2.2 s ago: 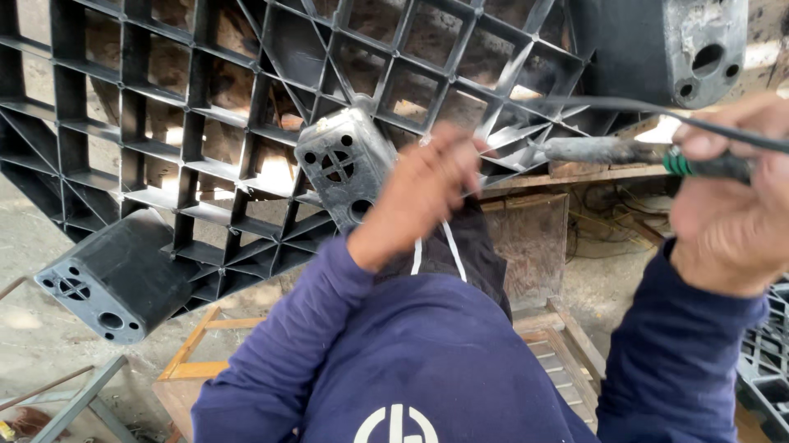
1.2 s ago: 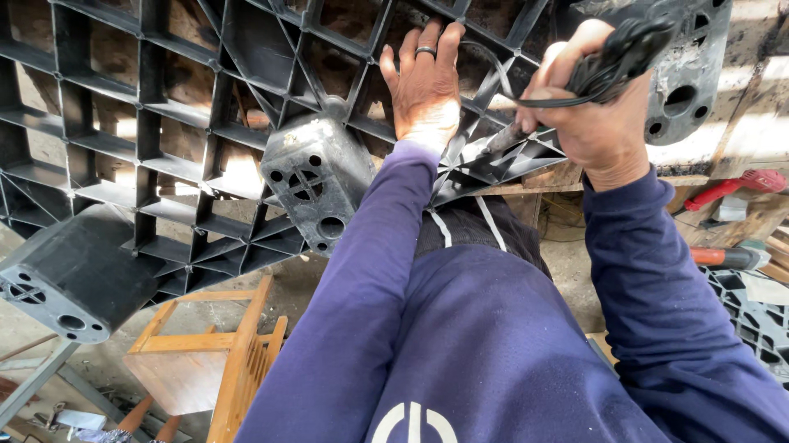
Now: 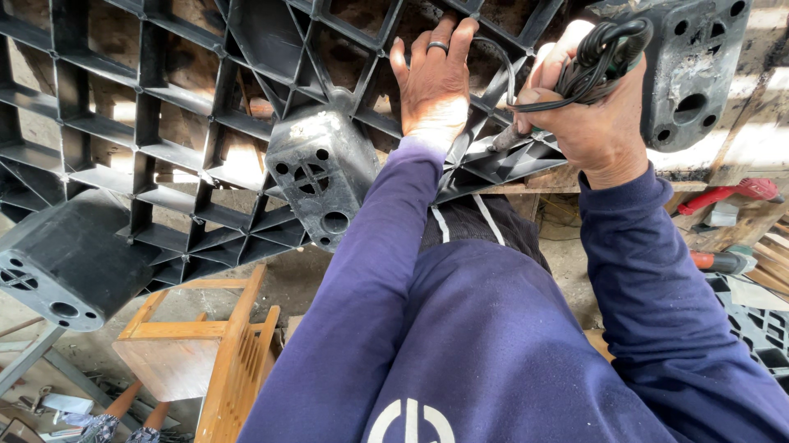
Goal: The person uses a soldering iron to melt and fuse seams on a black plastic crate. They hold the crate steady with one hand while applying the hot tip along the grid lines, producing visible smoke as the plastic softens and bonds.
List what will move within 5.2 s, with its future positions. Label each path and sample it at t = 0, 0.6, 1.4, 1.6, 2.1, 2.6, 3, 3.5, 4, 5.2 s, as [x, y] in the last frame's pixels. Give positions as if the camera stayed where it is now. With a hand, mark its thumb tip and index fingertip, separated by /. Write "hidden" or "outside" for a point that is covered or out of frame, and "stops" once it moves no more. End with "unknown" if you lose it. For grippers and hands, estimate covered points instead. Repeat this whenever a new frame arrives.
soldering iron with green handle: [540, 117] [537, 111] [540, 119] [540, 127] [534, 121] [528, 119] [531, 113] [537, 125] [548, 147] [639, 394]
left hand: [459, 64]/[472, 21] [461, 60]/[471, 21] [461, 65]/[472, 26] [459, 67]/[471, 27] [463, 61]/[470, 25] [464, 60]/[470, 23] [465, 58]/[470, 24] [465, 61]/[469, 23] [467, 59]/[471, 20] [509, 361]/[527, 355]
right hand: [518, 96]/[552, 91] [512, 80]/[532, 90] [517, 86]/[550, 80] [517, 100]/[554, 90] [512, 91]/[544, 83] [503, 94]/[526, 102] [498, 95]/[524, 96] [496, 116]/[526, 111] [490, 137]/[529, 132] [568, 408]/[624, 435]

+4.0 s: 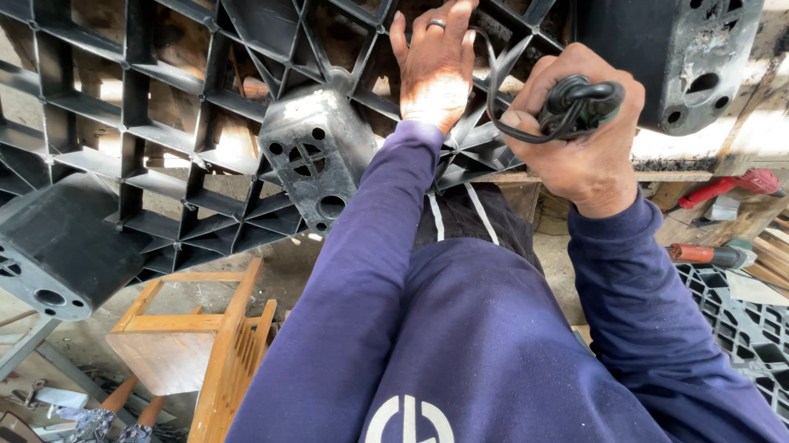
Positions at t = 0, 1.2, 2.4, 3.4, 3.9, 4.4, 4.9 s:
soldering iron with green handle: [557, 121] [652, 381] [570, 280] [506, 240] [549, 257] [555, 262] [553, 251]
left hand: [469, 37]/outside [513, 347]/[530, 342] [528, 324]/[520, 297] [471, 173]/[469, 149] [567, 140]/[575, 127] [578, 90]/[557, 92] [571, 57]/[570, 20]
right hand: [495, 110]/[537, 105] [575, 396]/[635, 424] [547, 309]/[526, 273] [496, 277]/[494, 259] [532, 286]/[519, 275] [532, 293]/[527, 284] [528, 295]/[565, 266]

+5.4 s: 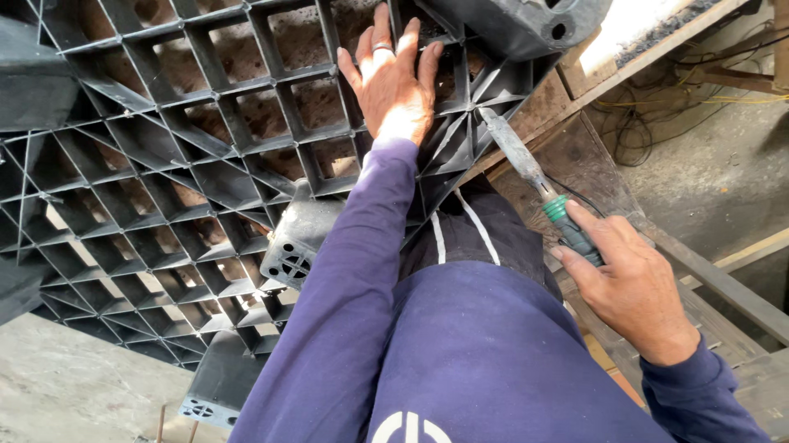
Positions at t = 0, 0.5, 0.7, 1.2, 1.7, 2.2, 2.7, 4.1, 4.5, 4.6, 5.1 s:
soldering iron with green handle: [546, 193] [552, 193] [539, 191] [552, 177] [563, 170] [576, 165] [564, 162] [554, 183] [557, 182] [572, 188] [530, 215]
right hand: [556, 252]/[569, 199] [559, 259]/[574, 209] [548, 257]/[558, 205] [577, 245]/[575, 190] [590, 238]/[583, 173] [615, 232]/[602, 169] [597, 227]/[584, 163] [579, 245]/[576, 189] [584, 243]/[584, 188] [590, 247]/[598, 187] [566, 244]/[531, 214]

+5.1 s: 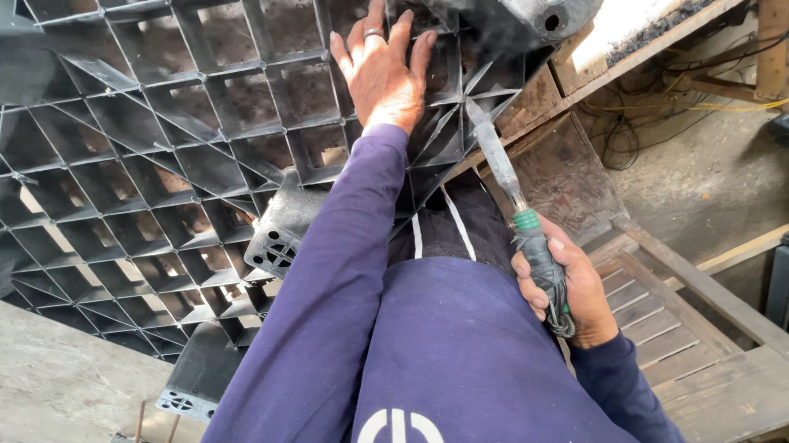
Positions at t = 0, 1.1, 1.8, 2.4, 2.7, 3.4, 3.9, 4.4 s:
soldering iron with green handle: [520, 209] [544, 203] [600, 199] [512, 105] [496, 144] [597, 129] [573, 112] [542, 118]
left hand: [433, 36]/[409, 16] [442, 43]/[409, 3] [477, 191]/[452, 202] [530, 183]/[521, 175] [516, 219]/[504, 202] [457, 178]/[433, 160] stops
right hand: [555, 239]/[521, 209] [549, 257]/[567, 202] [585, 266]/[581, 220] [548, 155]/[527, 119] [527, 192]/[509, 154] [664, 156]/[620, 100] [654, 123]/[588, 82] [617, 131]/[553, 88]

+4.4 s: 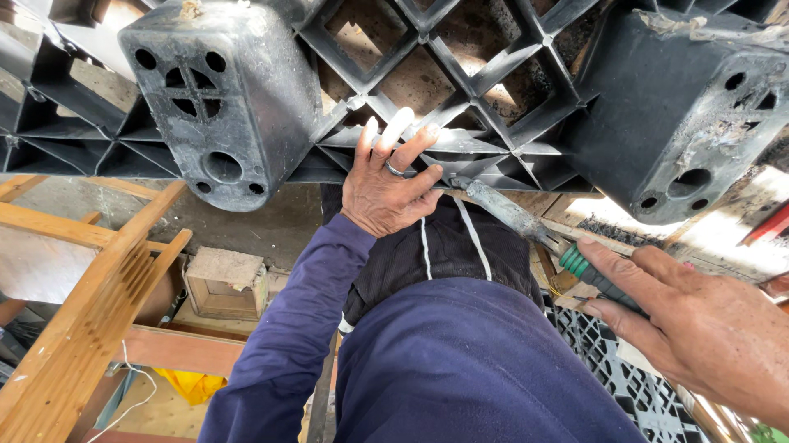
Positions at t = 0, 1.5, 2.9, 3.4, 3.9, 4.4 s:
soldering iron with green handle: [557, 246] [556, 243] [562, 259] [555, 271] [568, 255] [543, 211]
left hand: [436, 193]/[435, 173] [440, 195]/[437, 176] [436, 198]/[434, 177] [438, 197]/[437, 175] [436, 199]/[438, 154] [440, 193]/[437, 126]
right hand: [598, 319]/[584, 234] [578, 304]/[566, 228] [593, 324]/[595, 253] [568, 328]/[570, 249] [629, 336]/[602, 255] [629, 240]/[565, 194]

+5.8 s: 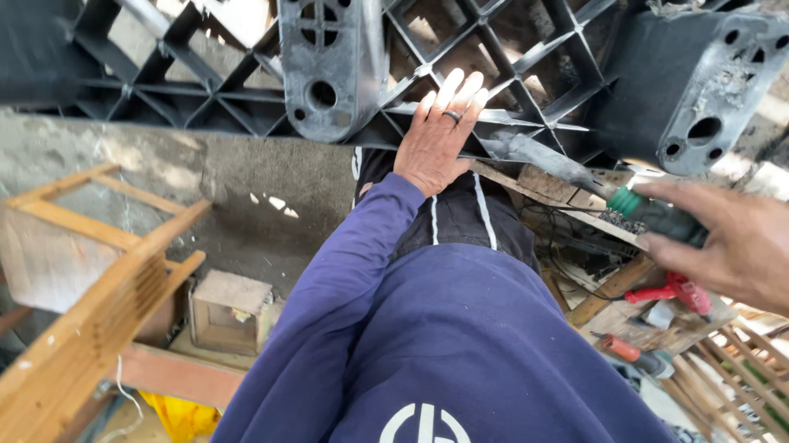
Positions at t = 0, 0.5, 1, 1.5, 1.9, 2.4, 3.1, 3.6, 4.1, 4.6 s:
soldering iron with green handle: [607, 192] [513, 259] [506, 245] [483, 237] [485, 232] [455, 220] [478, 228] [484, 219] stops
left hand: [466, 161]/[483, 92] [459, 163]/[481, 94] [461, 163]/[466, 118] [469, 166]/[455, 159] [461, 169]/[442, 164] [437, 178]/[429, 169] [499, 192]/[485, 190] [504, 192]/[499, 188] stops
right hand: [633, 243]/[630, 182] [519, 295]/[505, 275] [512, 274]/[493, 256] [460, 263]/[473, 237] [463, 257]/[483, 237] [437, 238]/[454, 228] [466, 249]/[472, 235] [473, 241]/[477, 228] stops

